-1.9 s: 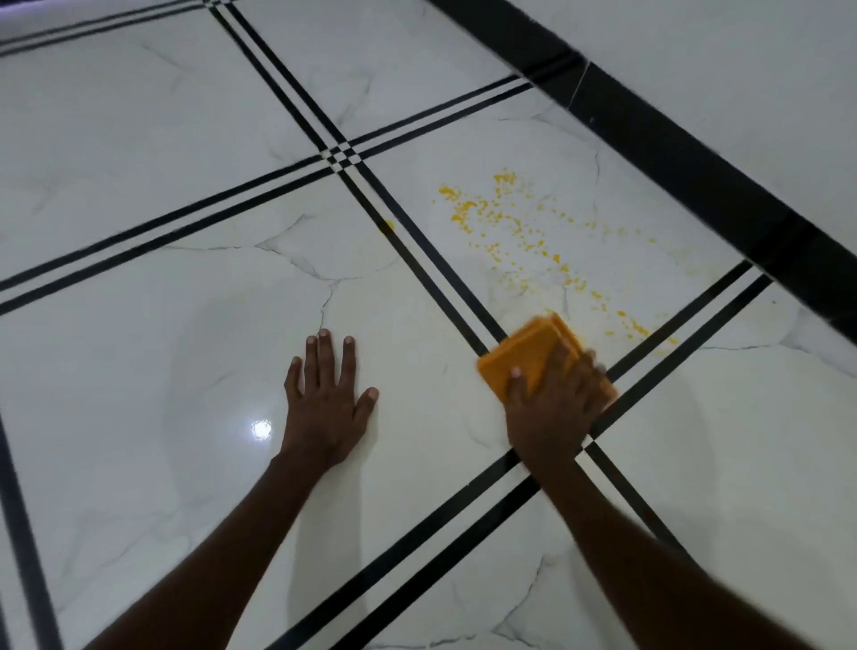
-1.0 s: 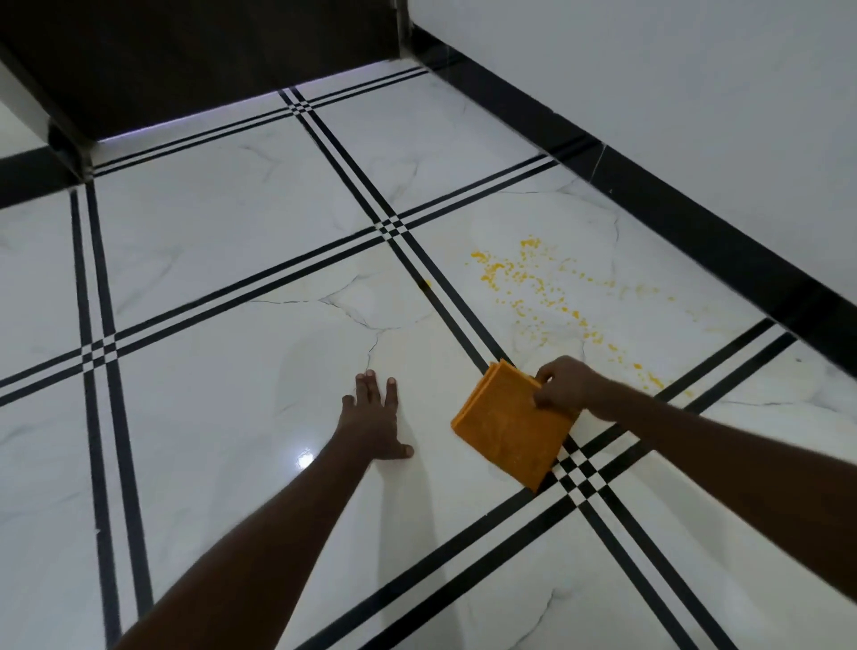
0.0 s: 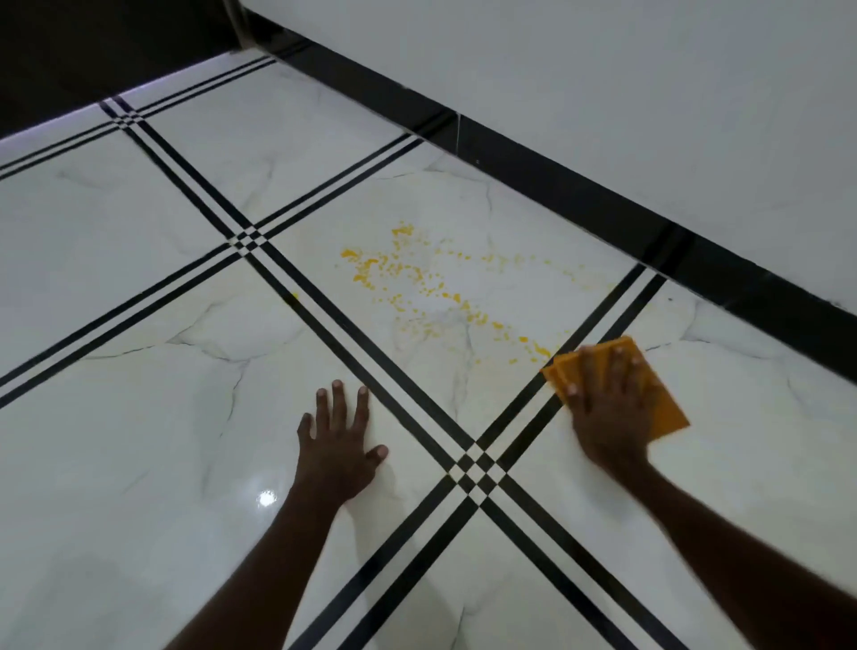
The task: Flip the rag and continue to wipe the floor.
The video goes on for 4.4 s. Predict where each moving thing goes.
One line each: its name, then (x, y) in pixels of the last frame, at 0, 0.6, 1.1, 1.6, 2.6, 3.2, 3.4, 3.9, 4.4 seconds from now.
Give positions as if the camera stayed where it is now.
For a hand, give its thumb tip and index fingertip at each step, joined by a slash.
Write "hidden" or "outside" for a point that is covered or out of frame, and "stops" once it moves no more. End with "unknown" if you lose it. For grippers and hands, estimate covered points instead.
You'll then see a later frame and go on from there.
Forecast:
orange rag: (616, 393) (472, 328) (507, 321) (572, 318) (418, 344) (344, 344) (381, 267) (328, 259) (327, 257)
left hand: (384, 444)/(357, 386) (370, 494)/(356, 403) (478, 393)/(449, 328) (486, 402)/(474, 326) (332, 393)/(296, 319) (283, 402)/(248, 313) stops
right hand: (576, 386)/(592, 363) (444, 344)/(457, 314) (476, 329)/(490, 295) (537, 314)/(563, 286) (391, 361)/(395, 318) (319, 367)/(313, 324) (355, 272)/(365, 254) (300, 267)/(313, 243) (299, 265)/(314, 239)

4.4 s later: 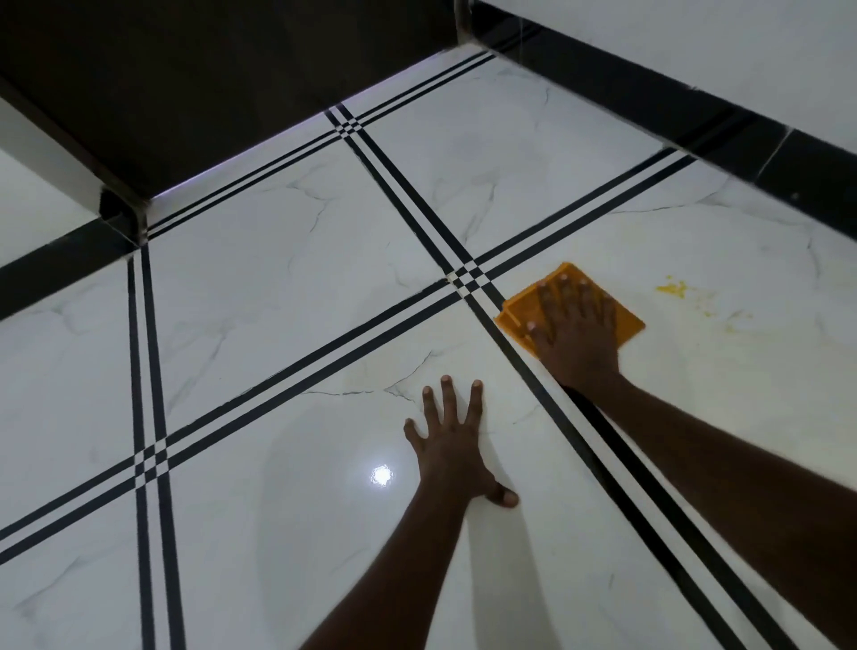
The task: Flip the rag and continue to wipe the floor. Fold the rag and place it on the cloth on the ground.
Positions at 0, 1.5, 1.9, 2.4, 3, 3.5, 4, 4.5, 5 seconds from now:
orange rag: (569, 318) (673, 353) (853, 363) outside outside (744, 442) (672, 442) outside hidden
left hand: (512, 494)/(474, 381) (548, 385)/(524, 348) (548, 387)/(524, 348) (558, 388)/(527, 351) (568, 481)/(544, 420) (563, 486)/(546, 417) (566, 478)/(542, 448) outside unknown
right hand: (536, 325)/(552, 290) (631, 352)/(663, 316) (805, 334)/outside outside (848, 493)/outside (679, 445)/(725, 404) (693, 445)/(683, 431) outside unknown

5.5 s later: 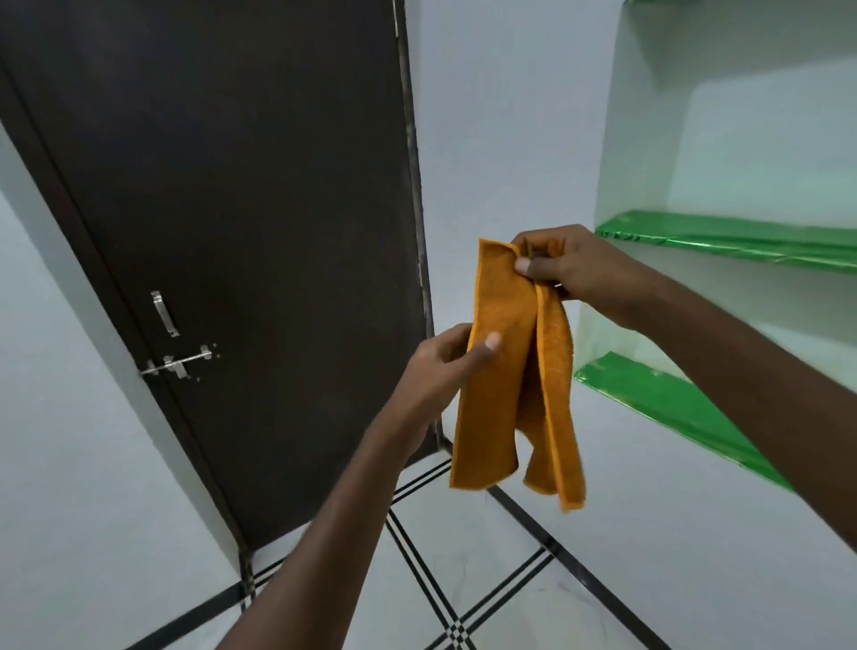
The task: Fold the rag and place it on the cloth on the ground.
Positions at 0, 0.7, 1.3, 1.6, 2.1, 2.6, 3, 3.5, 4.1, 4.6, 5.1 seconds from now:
orange rag: (517, 369) (576, 362) (555, 374) (545, 438) (546, 412) (538, 412) (589, 379) (650, 325) (640, 434) (686, 436) (752, 419)
left hand: (499, 338)/(496, 330) (568, 230)/(535, 236) (478, 247)/(446, 255) (449, 332)/(421, 343) (383, 311)/(384, 299) (345, 281)/(342, 279) (409, 304)/(402, 289) (428, 220)/(416, 256) (529, 277)/(525, 325) (740, 379)/(685, 338) (705, 272)/(671, 302)
right hand: (511, 258)/(510, 271) (618, 398)/(577, 427) (627, 393)/(600, 399) (666, 351)/(648, 366) (689, 310)/(690, 298) (725, 335)/(703, 301) (771, 289)/(764, 283) outside (721, 299)/(726, 331) (791, 280)/(715, 368) outside/(738, 409)

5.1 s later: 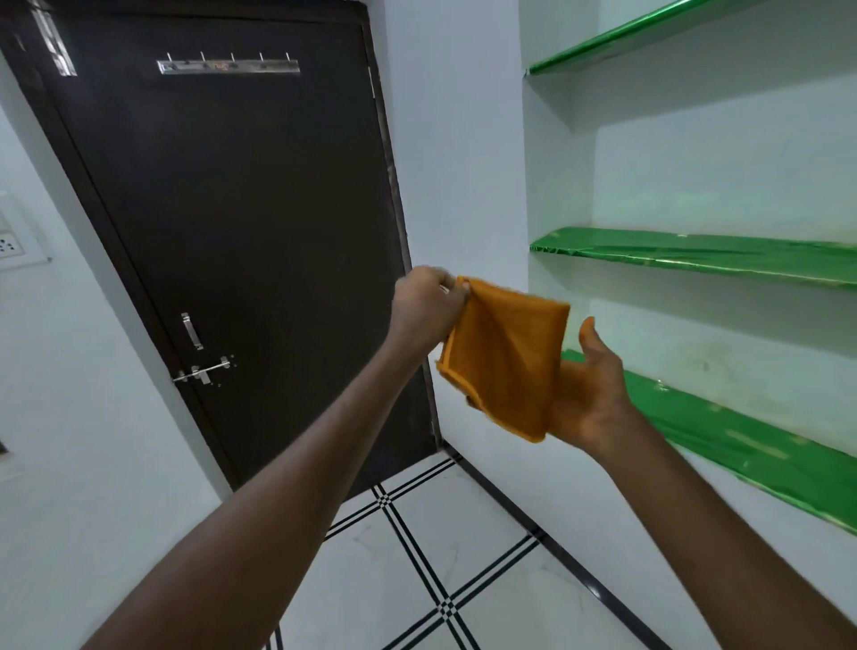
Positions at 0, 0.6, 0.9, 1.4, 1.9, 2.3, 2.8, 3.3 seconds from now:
orange rag: (506, 357) (621, 538) outside hidden hidden hidden hidden hidden
left hand: (466, 274)/(462, 293) (530, 453)/(535, 470) outside unknown
right hand: (588, 316)/(508, 354) (641, 491)/(637, 498) outside unknown

